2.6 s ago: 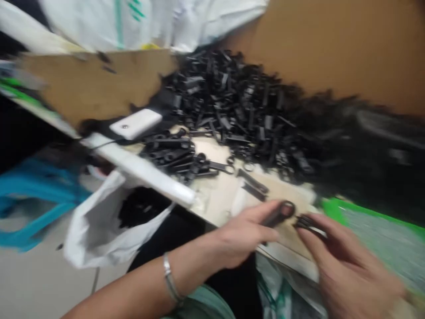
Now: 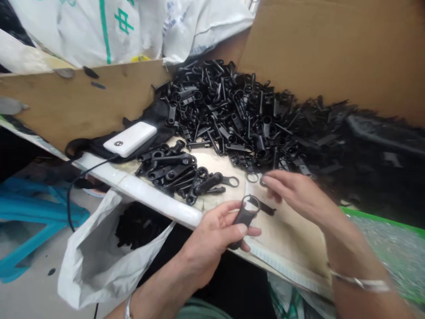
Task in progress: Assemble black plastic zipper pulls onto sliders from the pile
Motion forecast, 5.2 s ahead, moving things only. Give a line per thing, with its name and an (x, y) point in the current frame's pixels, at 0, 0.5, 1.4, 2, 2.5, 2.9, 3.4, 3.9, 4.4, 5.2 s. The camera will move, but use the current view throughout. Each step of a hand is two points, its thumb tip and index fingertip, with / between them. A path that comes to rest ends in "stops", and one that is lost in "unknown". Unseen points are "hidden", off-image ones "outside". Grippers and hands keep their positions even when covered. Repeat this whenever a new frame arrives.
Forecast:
black plastic pull with ring end: (244, 218) (270, 234) (257, 231) (265, 235) (280, 244) (249, 203) hidden hidden hidden hidden
small black round insert: (264, 181) (298, 228) (290, 234) (274, 224) (289, 242) hidden hidden hidden hidden hidden
small black round insert: hidden hidden hidden hidden hidden hidden (307, 201) (319, 209) (301, 218) (276, 208)
left hand: (254, 227)/(251, 205) (283, 249)/(277, 217) (271, 243)/(266, 212) (280, 253)/(285, 213) (287, 247)/(299, 245) (237, 209)/(248, 198) (227, 190)/(233, 183) (259, 180)/(258, 189) (261, 191)/(268, 201) (275, 209)/(284, 204)
right hand: (263, 180)/(265, 193) (303, 229)/(287, 218) (293, 242)/(286, 231) (277, 230)/(274, 217) (285, 241)/(278, 256) (309, 192)/(303, 186) (304, 205)/(303, 202) (321, 215)/(314, 198) (298, 227)/(299, 209) (283, 218)/(277, 206)

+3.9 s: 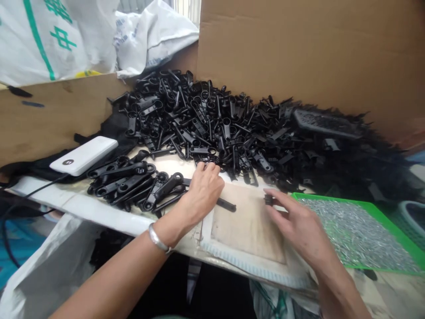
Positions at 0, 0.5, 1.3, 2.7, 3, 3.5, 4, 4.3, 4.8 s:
black plastic pull with ring end: hidden (212, 222) (211, 226) hidden (145, 210) stops
small black round insert: (269, 199) (244, 212) (220, 206) hidden hidden hidden hidden hidden hidden
black plastic pull with ring end: hidden hidden hidden (221, 183) (209, 209) (198, 217) (213, 230) (212, 225) (211, 221)
small black round insert: hidden hidden hidden hidden hidden hidden (249, 203) (253, 206) (215, 209)
left hand: (215, 180)/(217, 189) (207, 192)/(215, 200) (218, 207)/(231, 200) (170, 188)/(173, 170) (207, 200)/(216, 201) (200, 207)/(202, 193) (225, 231)/(230, 211) (223, 231)/(224, 202) (220, 229)/(227, 197)
right hand: (270, 205)/(265, 190) (242, 221)/(243, 203) (226, 214)/(220, 204) (227, 185)/(227, 197) (219, 213)/(212, 232) (220, 171)/(215, 170) (250, 202)/(245, 201) (252, 209)/(250, 207) (223, 216)/(215, 204)

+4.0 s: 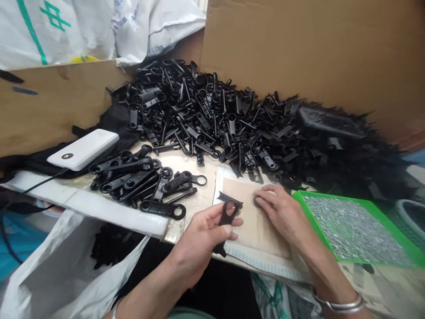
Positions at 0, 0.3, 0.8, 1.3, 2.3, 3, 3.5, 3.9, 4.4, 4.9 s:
black plastic pull with ring end: (224, 227) (223, 221) (223, 218) (226, 216) hidden hidden hidden (181, 199) stops
small black round insert: (258, 199) (261, 202) (227, 205) (230, 206) hidden hidden hidden hidden hidden hidden
black plastic pull with ring end: hidden hidden hidden hidden hidden hidden hidden hidden (244, 216) (232, 230)
small black round insert: hidden hidden hidden hidden hidden hidden (269, 186) (267, 197) (280, 201) (247, 208)
left hand: (240, 229)/(243, 208) (238, 229)/(237, 199) (235, 226)/(241, 195) (235, 219)/(239, 195) (206, 207)/(218, 189) (189, 183)/(191, 175) (201, 161)/(202, 170) (217, 148)/(219, 154) (257, 216)/(256, 213) (253, 228)/(256, 205)
right hand: (259, 198)/(253, 197) (260, 205)/(258, 203) (236, 213)/(228, 201) (240, 216)/(233, 203) (266, 177)/(261, 181) (275, 179)/(276, 175) (273, 185)/(265, 175) (272, 196)/(260, 186) (290, 198)/(278, 192) (250, 214)/(247, 199)

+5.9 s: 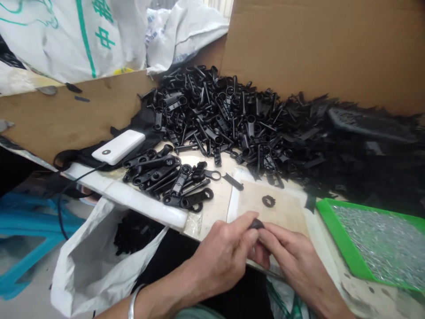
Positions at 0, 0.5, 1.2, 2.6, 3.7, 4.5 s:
small black round insert: (268, 201) (268, 201) (268, 201) (250, 208) (244, 209) hidden
black plastic pull with ring end: hidden hidden (256, 226) (242, 230) (239, 212) hidden
left hand: (257, 230)/(270, 230) (194, 179)/(200, 169) (263, 213)/(265, 211) (259, 224)/(263, 207) (241, 214)/(251, 208) (200, 179)/(206, 168)
right hand: (256, 228)/(257, 254) (219, 165)/(215, 160) (260, 245)/(249, 241) (255, 216)/(252, 206) (243, 213)/(249, 237) (229, 169)/(222, 169)

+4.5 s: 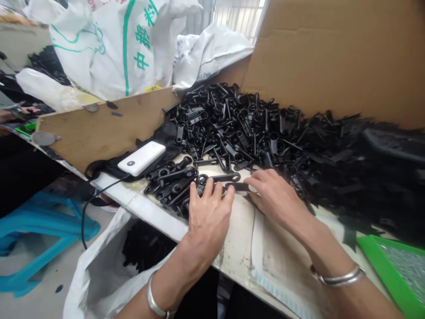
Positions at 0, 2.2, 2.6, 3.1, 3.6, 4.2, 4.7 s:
black plastic pull with ring end: (239, 186) (229, 231) (233, 233) stops
left hand: (225, 199)/(230, 187) (180, 152)/(174, 148) (197, 160)/(213, 150) (213, 173)/(223, 146) (215, 160)/(229, 146) (218, 155)/(230, 146) (235, 136)/(239, 133)
right hand: (254, 190)/(246, 188) (238, 208)/(230, 205) (244, 210)/(236, 207) stops

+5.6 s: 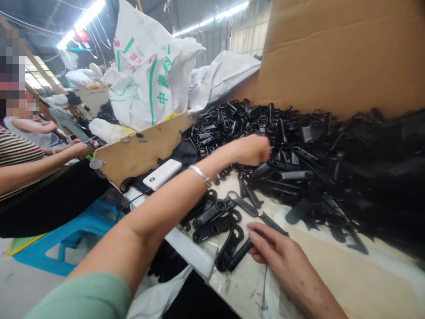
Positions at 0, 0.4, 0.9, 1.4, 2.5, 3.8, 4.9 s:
black plastic pull with ring end: (240, 253) (241, 253) (240, 254) (240, 254) (242, 253) (239, 252) outside
left hand: (254, 163)/(266, 168) (214, 178)/(231, 179) (233, 153)/(247, 149) (286, 156)/(322, 138) (212, 157)/(206, 157) (211, 168)/(208, 164) (268, 197)/(274, 195)
right hand: (248, 230)/(245, 226) (249, 228)/(245, 226) (250, 229)/(245, 227) (250, 230)/(245, 227) (248, 231)/(247, 227) (249, 228)/(244, 225) outside

